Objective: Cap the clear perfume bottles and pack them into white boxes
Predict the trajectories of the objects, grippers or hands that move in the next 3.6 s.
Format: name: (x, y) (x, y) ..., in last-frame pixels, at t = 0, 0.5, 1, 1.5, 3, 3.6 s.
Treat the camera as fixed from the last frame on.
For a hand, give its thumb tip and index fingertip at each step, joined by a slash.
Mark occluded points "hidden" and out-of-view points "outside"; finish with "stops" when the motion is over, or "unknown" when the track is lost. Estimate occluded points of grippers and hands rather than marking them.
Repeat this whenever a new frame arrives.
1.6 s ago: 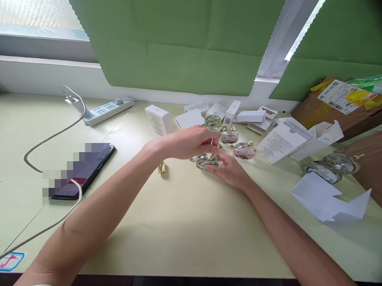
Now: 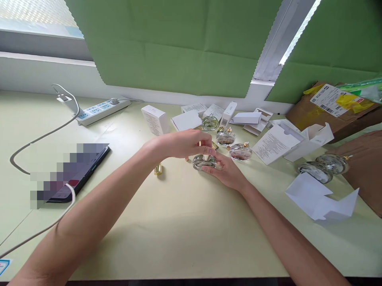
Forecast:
round clear glass perfume bottle: (204, 161) (229, 162) (302, 129) (287, 131) hidden (272, 135)
silver perfume cap: (205, 145) (240, 146) (340, 116) (308, 119) hidden (297, 113)
white perfume box with printed text: (276, 142) (276, 142) (276, 142) (276, 142) (276, 142) (237, 165)
left hand: (212, 151)/(207, 154) (221, 127)/(208, 135) (215, 170)/(213, 168) (230, 182)/(233, 174) (244, 145)/(244, 140) (243, 164)/(254, 149)
right hand: (203, 165)/(201, 154) (232, 172)/(228, 161) (295, 132)/(305, 128) (280, 135)/(290, 128) unknown

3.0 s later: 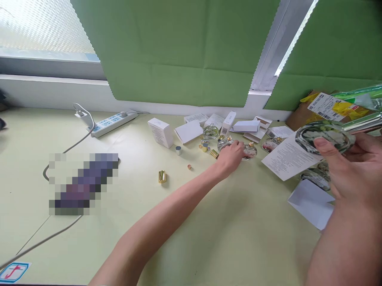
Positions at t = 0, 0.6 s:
white perfume box with printed text: (289, 157) (236, 172)
left hand: (244, 153)/(244, 148) (241, 173)/(252, 158)

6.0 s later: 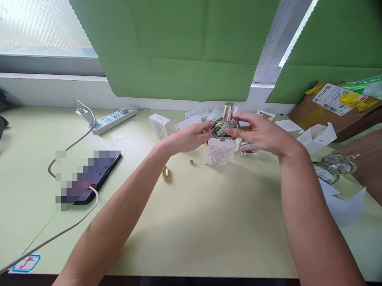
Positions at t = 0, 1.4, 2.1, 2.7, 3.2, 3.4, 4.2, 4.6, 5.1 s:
round clear glass perfume bottle: (226, 129) (225, 138) (224, 138) (220, 138) hidden hidden hidden hidden hidden
silver perfume cap: (229, 111) (223, 128) (219, 129) hidden hidden hidden hidden hidden hidden
left hand: (211, 134)/(216, 138) (223, 132)/(226, 130) (222, 131)/(226, 128) (218, 134)/(221, 133) (215, 136)/(220, 134) (217, 136)/(221, 140) (216, 141)/(215, 148) (213, 143)/(212, 147) (207, 138)/(207, 136)

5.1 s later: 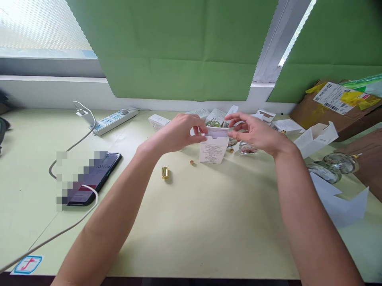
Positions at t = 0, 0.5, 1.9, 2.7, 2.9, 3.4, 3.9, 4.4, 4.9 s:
left hand: (207, 138)/(207, 137) (210, 141)/(210, 143) (208, 136)/(201, 138) (207, 137)/(209, 133) (207, 138)/(206, 140) (208, 139)/(205, 141) (203, 145)/(200, 150) (203, 140)/(203, 140) (205, 137)/(202, 138)
right hand: (228, 133)/(225, 121) (223, 135)/(217, 137) (220, 130)/(217, 132) (220, 132)/(219, 135) (220, 137)/(216, 136) (220, 140)/(215, 139) (221, 142)/(213, 134) (220, 139)/(213, 136) (221, 143)/(214, 140)

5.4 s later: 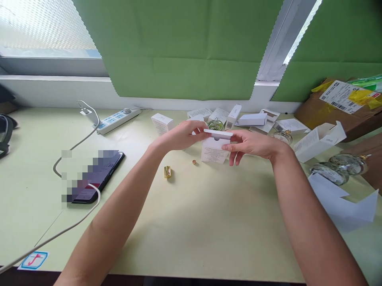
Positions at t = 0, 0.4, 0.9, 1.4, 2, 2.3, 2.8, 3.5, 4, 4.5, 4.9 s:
left hand: (210, 135)/(207, 139) (213, 145)/(213, 146) (211, 143)/(212, 145) (211, 139)/(215, 137) (212, 141)/(221, 137) (212, 143)/(218, 139) (216, 143)/(216, 140) (211, 151)/(220, 143) (209, 145)/(221, 136) (211, 154)/(221, 138) (209, 147)/(221, 138)
right hand: (221, 148)/(214, 143) (221, 146)/(211, 143) (219, 145)/(214, 144) (223, 137)/(219, 136) (222, 139)/(220, 140) (222, 139)/(220, 140) (220, 139)/(218, 139) (220, 140)/(217, 141) (221, 140)/(216, 141) stops

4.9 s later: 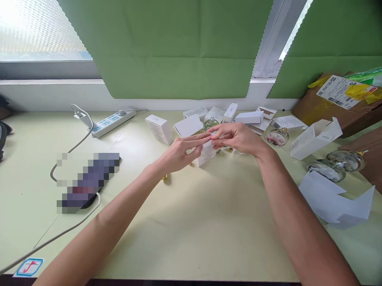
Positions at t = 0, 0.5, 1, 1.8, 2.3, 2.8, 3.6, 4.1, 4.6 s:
white perfume box with printed text: (205, 152) (205, 153) (205, 150) (202, 150) (203, 149) (202, 146) (113, 109) (135, 127) (135, 127)
left hand: (202, 148)/(215, 139) (204, 153)/(215, 141) (205, 153)/(214, 139) (202, 151)/(207, 134) (201, 145)/(209, 134) (202, 141)/(204, 130) (113, 99)/(94, 88) (138, 122)/(128, 115) (118, 101)/(102, 77)
right hand: (213, 144)/(209, 142) (212, 141)/(210, 143) (213, 143)/(208, 137) (213, 141)/(208, 136) (207, 138)/(203, 133) (228, 122)/(223, 117) (261, 107)/(260, 106) (254, 110)/(253, 109) (210, 143)/(205, 133)

